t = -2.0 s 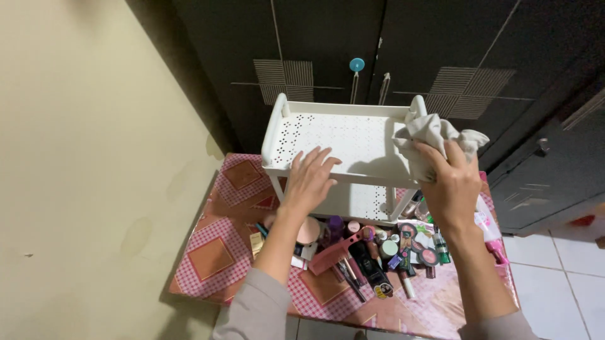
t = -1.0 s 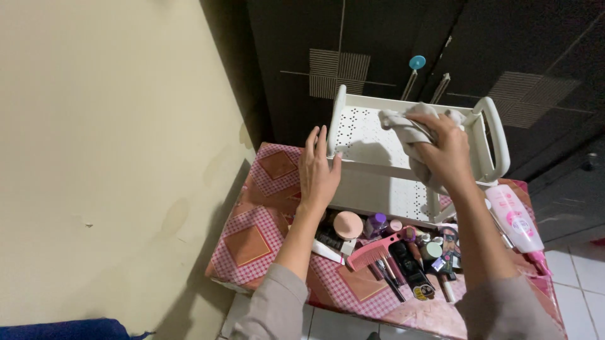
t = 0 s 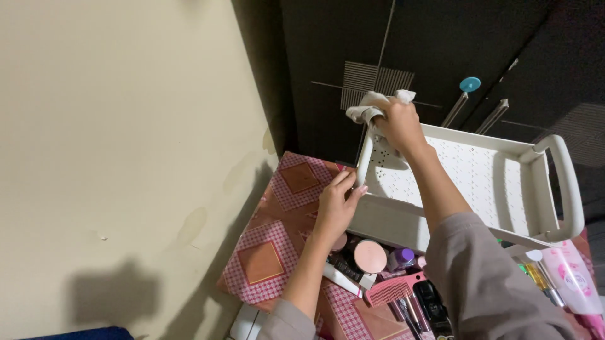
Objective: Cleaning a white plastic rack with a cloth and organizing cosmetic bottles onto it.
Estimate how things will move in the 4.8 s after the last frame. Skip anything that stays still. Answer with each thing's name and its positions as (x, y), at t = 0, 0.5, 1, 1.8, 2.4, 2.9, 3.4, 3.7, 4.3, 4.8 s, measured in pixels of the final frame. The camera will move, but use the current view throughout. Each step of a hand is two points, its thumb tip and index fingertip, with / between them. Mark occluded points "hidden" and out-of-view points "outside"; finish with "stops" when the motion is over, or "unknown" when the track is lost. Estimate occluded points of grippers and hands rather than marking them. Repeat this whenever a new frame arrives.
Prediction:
light grey cloth: (378, 110) (390, 151) (486, 156) (441, 195) (505, 244) (472, 272) (520, 331) outside outside outside
left hand: (366, 187)/(360, 176) (362, 175)/(357, 159) (363, 172)/(359, 158) (363, 169)/(358, 155) (415, 212)/(414, 194) (479, 300)/(455, 251) (519, 329)/(521, 288) outside/(600, 308) outside (587, 337)/(597, 310)
right hand: (378, 119)/(372, 101) (384, 173)/(376, 151) (460, 176)/(469, 159) (435, 226)/(431, 195) (535, 245)/(523, 216) (511, 262)/(488, 244) (565, 307)/(538, 268) outside/(560, 299) outside (580, 336)/(588, 323)

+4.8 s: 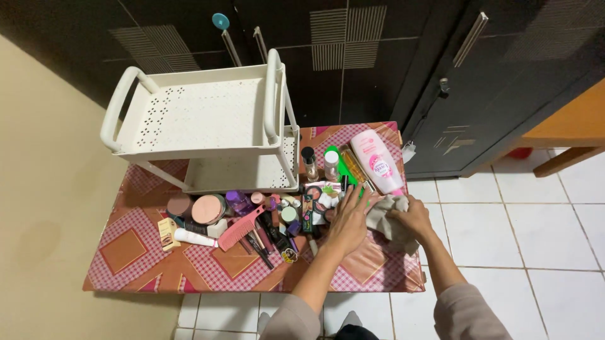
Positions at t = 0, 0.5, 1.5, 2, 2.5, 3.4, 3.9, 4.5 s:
light grey cloth: (389, 219) (389, 220) (431, 181) (425, 211) (285, 181) (101, 153) (51, 179) (28, 163)
pink lotion pump bottle: (377, 162) (379, 164) (385, 165) (336, 216) (254, 229) (160, 194) (145, 184) (140, 179)
left hand: (360, 213)/(365, 187) (357, 214)/(366, 184) (345, 203)/(351, 171) (339, 229)/(337, 185) (249, 242)/(263, 212) (132, 214)/(138, 192) (97, 200)/(122, 182) (72, 198)/(109, 179)
right hand: (388, 214)/(399, 200) (392, 211)/(401, 200) (420, 159)/(422, 145) (398, 198)/(378, 171) (261, 163)/(256, 119) (140, 170)/(108, 135) (90, 225)/(62, 187) (43, 194)/(35, 146)

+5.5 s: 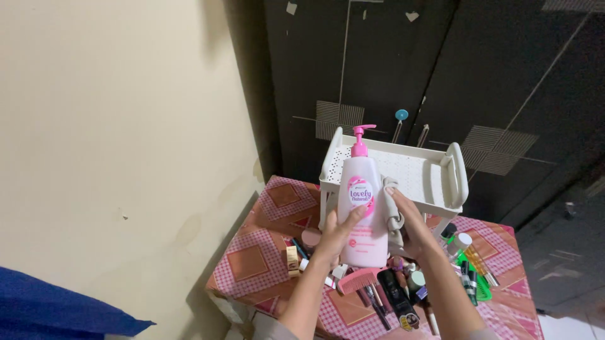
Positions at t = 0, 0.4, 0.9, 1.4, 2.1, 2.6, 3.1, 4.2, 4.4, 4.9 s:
light grey cloth: (391, 212) (383, 186) (404, 136) (386, 178) (392, 199) (371, 183) (365, 164) stops
pink lotion pump bottle: (362, 206) (363, 187) (384, 197) (359, 165) (363, 146) (357, 130) (351, 125) stops
left hand: (360, 209)/(362, 205) (363, 190)/(351, 179) (382, 197)/(393, 202) (369, 171)/(357, 165) (370, 157)/(350, 141) (360, 142)/(345, 123) (350, 138)/(342, 119) (347, 137)/(344, 121) (346, 135)/(343, 121) (339, 134)/(336, 118)
right hand: (388, 193)/(381, 189) (384, 189)/(386, 165) (402, 140)/(410, 116) (388, 178)/(385, 155) (387, 179)/(387, 171) (377, 160)/(376, 160) (368, 146)/(371, 146) stops

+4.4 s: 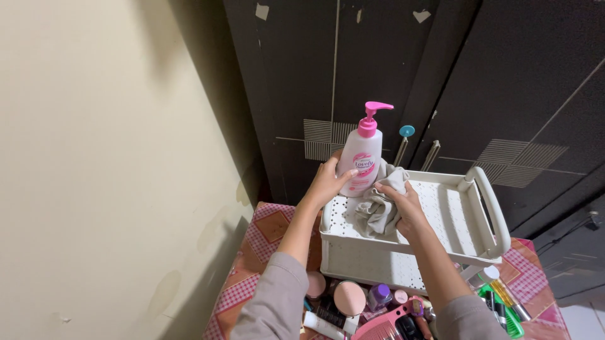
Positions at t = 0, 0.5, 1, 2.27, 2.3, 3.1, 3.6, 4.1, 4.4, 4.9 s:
light grey cloth: (382, 203) (384, 204) (378, 208) (381, 216) (381, 216) (373, 211) (375, 211) (401, 212) (431, 232) (492, 296)
pink lotion pump bottle: (361, 161) (358, 160) (360, 163) (362, 163) (362, 163) (362, 159) (360, 160) (361, 176) stops
left hand: (358, 171)/(351, 151) (349, 171)/(342, 149) (359, 174)/(341, 166) (359, 169)/(348, 156) (359, 168)/(347, 153) (347, 171)/(340, 152) (340, 175)/(341, 165) (345, 197)/(334, 168) (357, 226)/(348, 195) (412, 297)/(404, 260)
right hand: (377, 186)/(386, 177) (383, 185)/(390, 178) (377, 193)/(382, 183) (378, 203)/(385, 192) (378, 203)/(385, 193) (366, 199)/(383, 167) (366, 199)/(383, 168) (394, 202)/(404, 182) (429, 225)/(435, 197) (494, 303)/(490, 244)

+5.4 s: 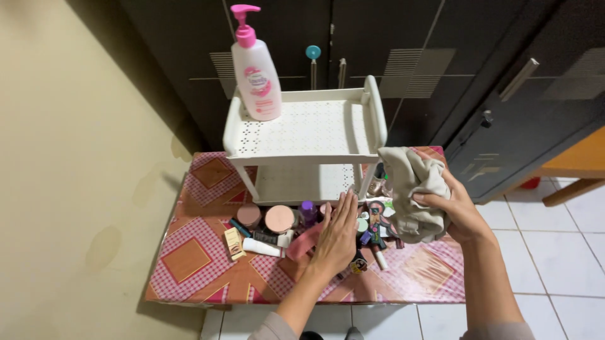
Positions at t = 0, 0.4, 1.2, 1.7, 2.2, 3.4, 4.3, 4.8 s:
light grey cloth: (414, 194) (453, 228) (456, 232) (456, 229) (468, 237) (404, 205) (306, 181) (316, 158)
yellow perfume bottle with silver cap: (413, 185) (413, 185) (413, 185) (410, 189) (413, 197) (383, 215) (327, 211) (291, 209)
left hand: (355, 223)/(353, 195) (403, 237)/(406, 213) (422, 206)/(427, 196) (422, 207)/(423, 200) (424, 210)/(425, 206) (381, 229)/(380, 204) (306, 207)/(300, 185) (288, 200)/(302, 193)
right hand: (415, 199)/(417, 158) (454, 224)/(460, 199) (458, 226)/(464, 214) (458, 222)/(462, 212) (470, 228)/(477, 218) (403, 199)/(397, 186) (306, 194)/(302, 169) (310, 157)/(310, 145)

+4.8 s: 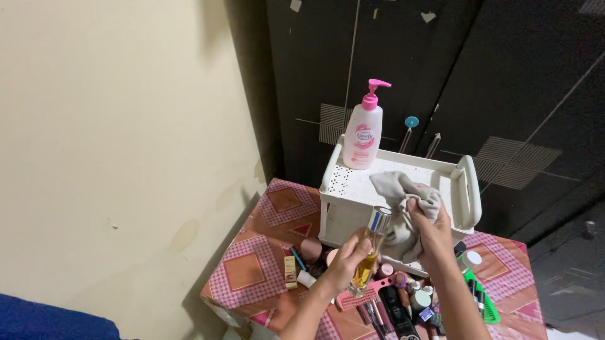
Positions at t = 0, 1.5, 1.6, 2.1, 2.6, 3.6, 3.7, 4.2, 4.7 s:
light grey cloth: (406, 210) (368, 245) (370, 243) (380, 191) (367, 250) (379, 191) (372, 182) (387, 186) (375, 194)
yellow perfume bottle with silver cap: (370, 250) (344, 204) (339, 199) (362, 216) (346, 201) (357, 208) (357, 214) (364, 215) (355, 213)
left hand: (369, 241)/(380, 239) (355, 207)/(347, 197) (348, 202)/(342, 193) (361, 214)/(367, 204) (349, 204)/(349, 191) (358, 212)/(353, 189) (356, 210)/(357, 188) (375, 226)/(364, 211) (353, 216)/(358, 208)
right hand: (402, 207)/(403, 196) (370, 227)/(369, 218) (369, 228)/(372, 217) (371, 204)/(374, 183) (369, 227)/(365, 216) (379, 200)/(371, 163) (371, 202)/(372, 160) (374, 180)/(384, 154) (379, 203)/(394, 161)

